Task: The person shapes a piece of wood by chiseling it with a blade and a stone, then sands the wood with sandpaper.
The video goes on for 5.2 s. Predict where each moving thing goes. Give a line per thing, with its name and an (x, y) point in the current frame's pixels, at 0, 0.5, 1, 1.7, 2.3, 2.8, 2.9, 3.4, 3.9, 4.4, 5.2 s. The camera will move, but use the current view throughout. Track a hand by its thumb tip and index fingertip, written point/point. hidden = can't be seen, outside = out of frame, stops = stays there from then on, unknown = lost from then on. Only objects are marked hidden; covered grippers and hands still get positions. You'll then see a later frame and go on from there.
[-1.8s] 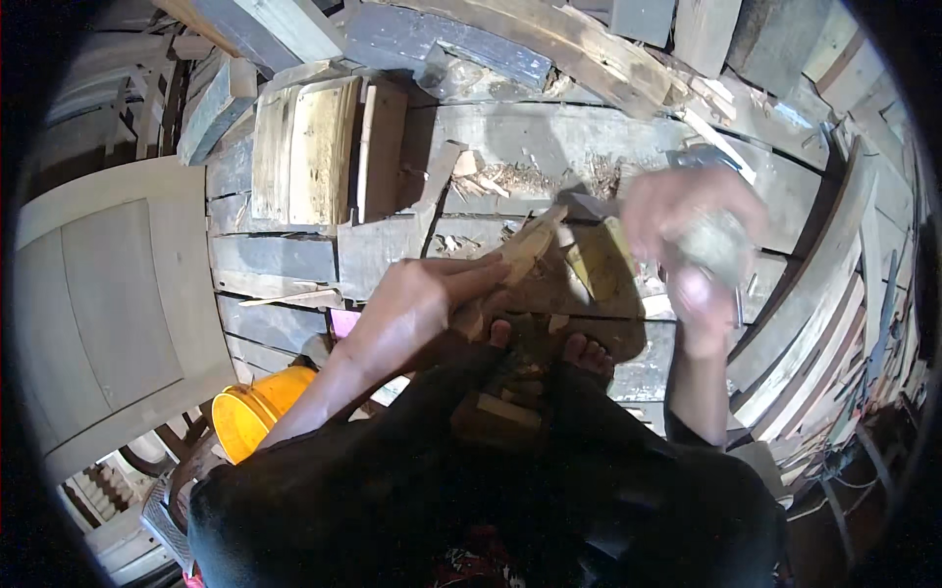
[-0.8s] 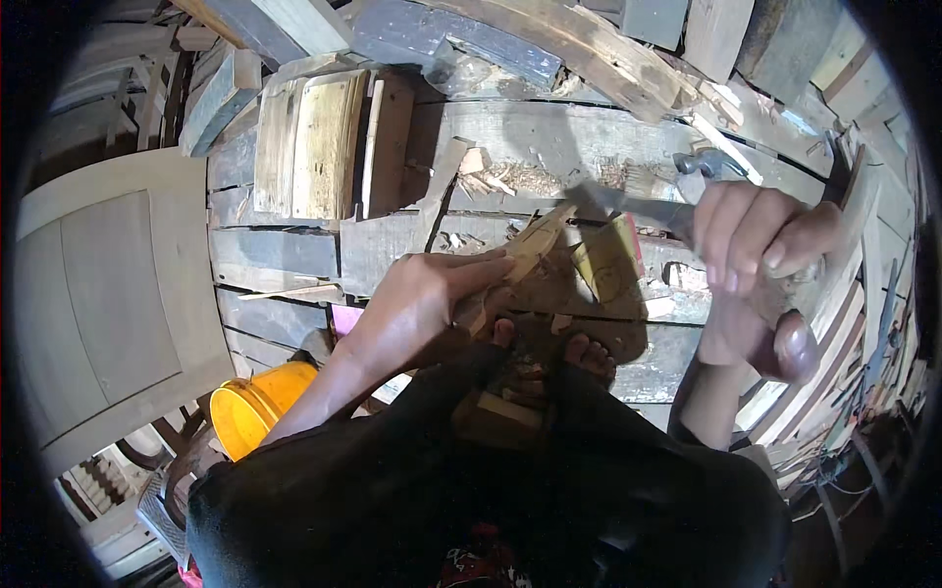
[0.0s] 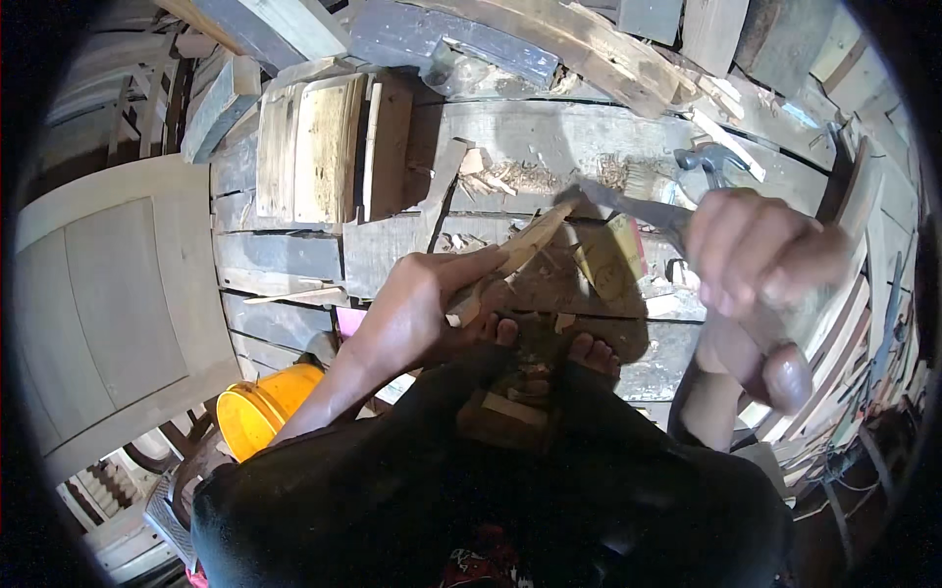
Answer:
tapered flat piece of wood: (518, 254) (523, 250) (519, 251) (514, 251) (516, 249) (514, 248) (498, 236) (495, 233) (486, 244) (526, 187) (531, 222)
chisel with worn wooden handle: (680, 226) (691, 231) (660, 234) (698, 222) (686, 230) (726, 222) (710, 229) (747, 253) (751, 281) (774, 307) (746, 294)
left hand: (495, 287)/(504, 251) (502, 287)/(510, 252) (499, 285)/(503, 250) (494, 287)/(502, 251) (492, 282)/(499, 250) (494, 284)/(503, 246) (479, 264)/(478, 240) (451, 266)/(447, 241) (431, 267)/(448, 278) (457, 277)/(474, 220) (474, 286)/(481, 263)
right hand: (759, 363)/(756, 274) (790, 372)/(780, 299) (731, 341)/(715, 263) (730, 289)/(712, 227) (772, 352)/(767, 319) (829, 387)/(825, 333) (796, 359)/(793, 299) (728, 220)/(726, 215) (714, 264)/(736, 248) (765, 283)/(780, 281) (721, 273)/(748, 260)

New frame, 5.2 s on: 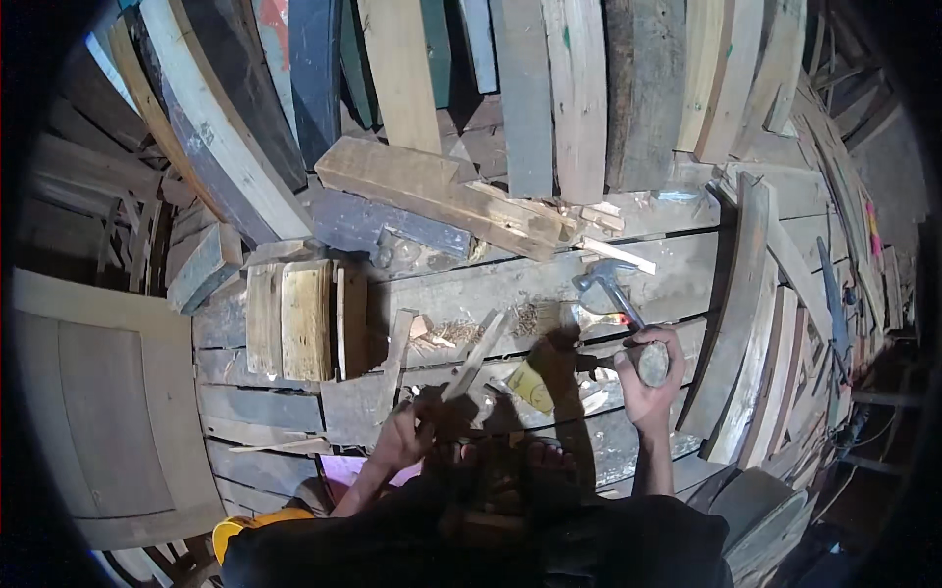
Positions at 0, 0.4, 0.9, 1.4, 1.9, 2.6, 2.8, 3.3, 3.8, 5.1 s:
tapered flat piece of wood: (471, 365) (472, 366) (450, 369) (451, 357) (455, 350) (491, 373) (469, 360) (459, 377) (470, 402) (476, 415)
chisel with worn wooden handle: (645, 363) (626, 365) (599, 370) (638, 358) (606, 308) (620, 350) (621, 341) stops
yellow-backed sandpaper sheet: (530, 387) (530, 387) (530, 387) (530, 387) (530, 387) (530, 387) (530, 387) (537, 358) (511, 349) (522, 354)
left hand: (434, 423)/(437, 404) (445, 424)/(425, 391) (428, 418)/(410, 387) (447, 405)/(443, 395) (431, 409)/(437, 401) (457, 426)/(463, 413) (443, 411)/(452, 401) (423, 414)/(435, 397) (443, 430)/(461, 405) (461, 451)/(462, 417)
right hand: (620, 356)/(638, 338) (595, 361)/(613, 346) (565, 370)/(582, 355) (651, 325)/(659, 315) (598, 318)/(626, 289) (621, 341)/(661, 311) (566, 367)/(583, 333) (540, 381)/(532, 364) (516, 378)/(507, 358) (523, 374)/(515, 362)

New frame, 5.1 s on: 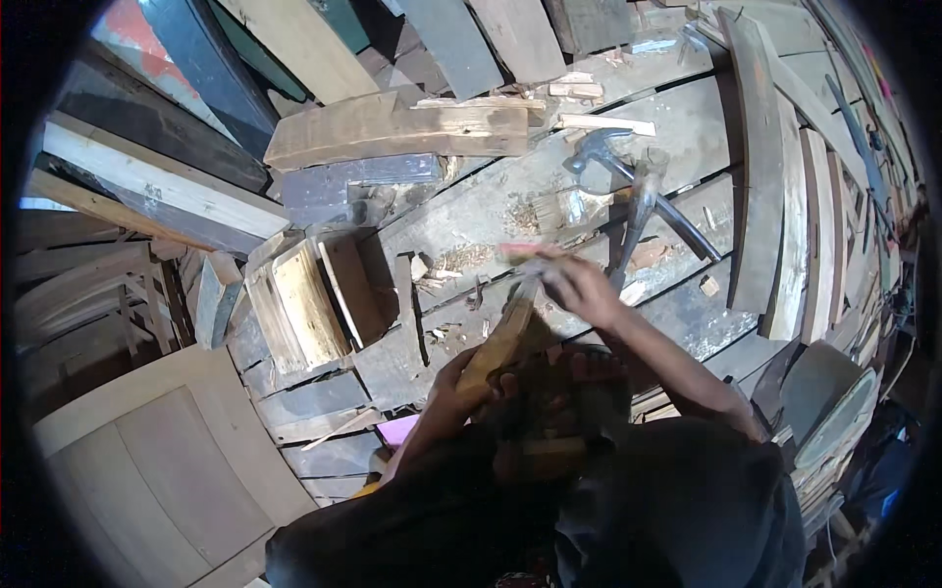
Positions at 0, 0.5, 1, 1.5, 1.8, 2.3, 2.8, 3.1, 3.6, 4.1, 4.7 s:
tapered flat piece of wood: (500, 344) (498, 350) (502, 355) (509, 344) (503, 343) (510, 341) (505, 350) (501, 346) (525, 321) (475, 333) (480, 326)
yellow-backed sandpaper sheet: (533, 263) (515, 287) (503, 304) (509, 297) (492, 329) (545, 276) (511, 329) (502, 318) (591, 223) (551, 247) (580, 258)
left hand: (491, 388)/(489, 349) (498, 385)/(491, 348) (501, 386)/(494, 351) (505, 384)/(500, 348) (505, 387)/(502, 347) (503, 387)/(504, 357) (507, 382)/(511, 352) (505, 377)/(510, 361) (510, 380)/(522, 375) (434, 341)/(472, 324) (446, 379)/(472, 325)
right hand: (540, 285)/(528, 274) (541, 302)/(526, 295) (529, 326)/(513, 305) (551, 295)/(539, 290) (525, 333)/(521, 320) (553, 282)/(546, 280) (546, 329)/(542, 322) (520, 321)/(513, 310) (610, 224)/(613, 208) (568, 261)/(566, 259) (591, 250)/(589, 230)

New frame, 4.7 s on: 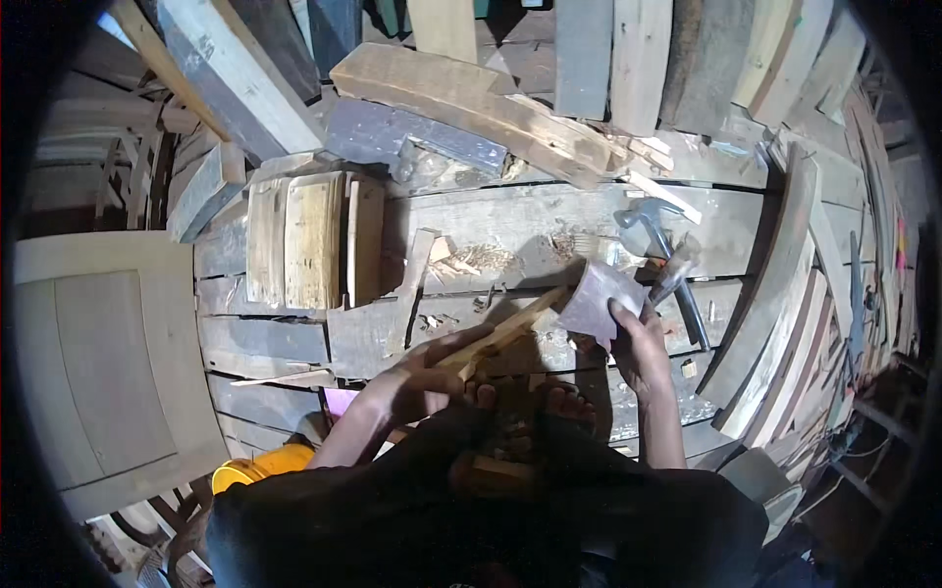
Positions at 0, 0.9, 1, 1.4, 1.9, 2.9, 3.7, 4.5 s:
tapered flat piece of wood: (500, 332) (484, 322) (487, 316) (495, 337) (508, 320) (523, 306) (475, 289) (453, 282)
yellow-backed sandpaper sheet: (601, 303) (535, 294) (539, 296) (524, 309) (494, 336) (483, 323) (543, 257) (408, 316)
left hand: (458, 374)/(484, 327) (456, 356)/(456, 327) (452, 349)/(452, 324) (454, 382)/(476, 347) (457, 391)/(478, 354) (459, 381)/(469, 347) (443, 323)/(458, 293) (404, 317)/(411, 289)
right hand: (618, 301)/(616, 281) (548, 328)/(529, 299) (545, 325)/(530, 294) (543, 343)/(525, 313) (515, 368)/(499, 330) (495, 356)/(479, 333) (547, 290)/(534, 261) (453, 349)/(419, 309)

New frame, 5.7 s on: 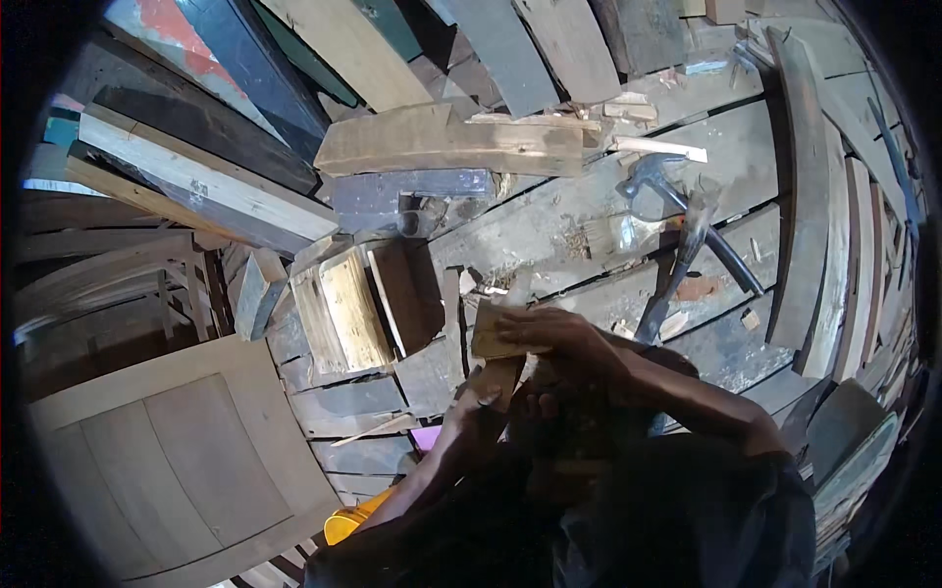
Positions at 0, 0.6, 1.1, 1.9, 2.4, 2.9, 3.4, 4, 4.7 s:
tapered flat piece of wood: (503, 360) (529, 275) (515, 280) (537, 272) (536, 248) (497, 279) (510, 289) (524, 296) (534, 299)
yellow-backed sandpaper sheet: (499, 332) (610, 258) (552, 258) (552, 258) (552, 258) (539, 264) (582, 250) (613, 242) (514, 331)
left hand: (483, 383)/(505, 363) (507, 327)/(528, 312) (598, 361)/(590, 332) (462, 322)/(453, 295) (504, 322)/(517, 336) (486, 331)/(513, 346) (466, 328)/(510, 347) (511, 348)/(527, 353) (499, 355)/(505, 346)
right hand: (531, 358)/(499, 332) (605, 262)/(617, 227) (567, 320)/(553, 283) (607, 227)/(604, 224) (581, 195)/(579, 161) (569, 309)/(543, 262) (595, 251)/(600, 244) (631, 246)/(621, 233) (539, 337)/(509, 327)

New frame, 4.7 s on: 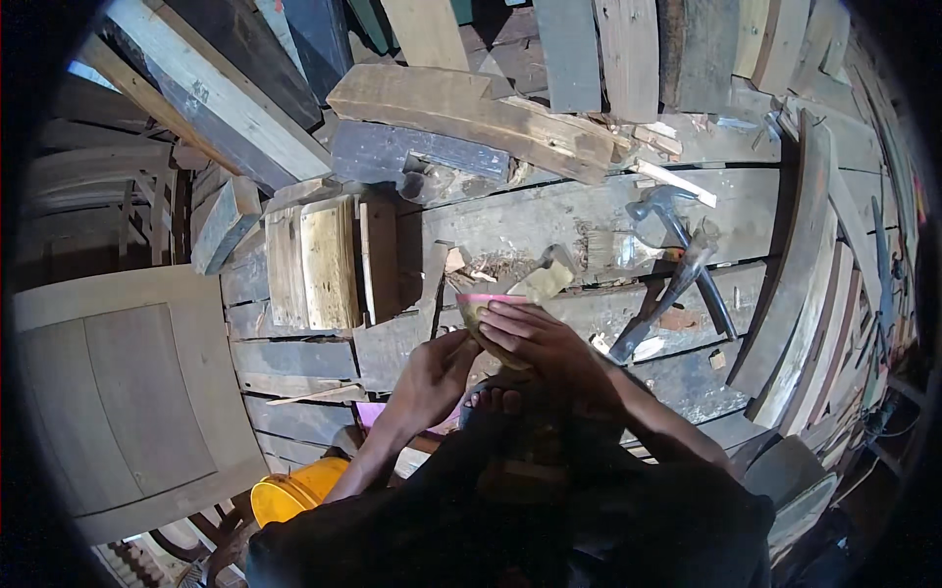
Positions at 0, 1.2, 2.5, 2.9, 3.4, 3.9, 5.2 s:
tapered flat piece of wood: (523, 293) (504, 318) (494, 291) (514, 303) (521, 313) stops
yellow-backed sandpaper sheet: (493, 320) (523, 267) (550, 266) (561, 260) (548, 262) (551, 275) (573, 282)
left hand: (477, 343)/(481, 334) (488, 359)/(481, 354) (466, 316)/(459, 280) (483, 346)/(481, 316) (522, 348)/(498, 316) (525, 348)/(497, 323) (502, 353)/(493, 327)
right hand: (514, 332)/(488, 315) (541, 304)/(522, 285) (548, 293)/(531, 258) (547, 302)/(528, 270) (543, 306)/(526, 274) (547, 317)/(529, 289) (557, 303)/(551, 284)

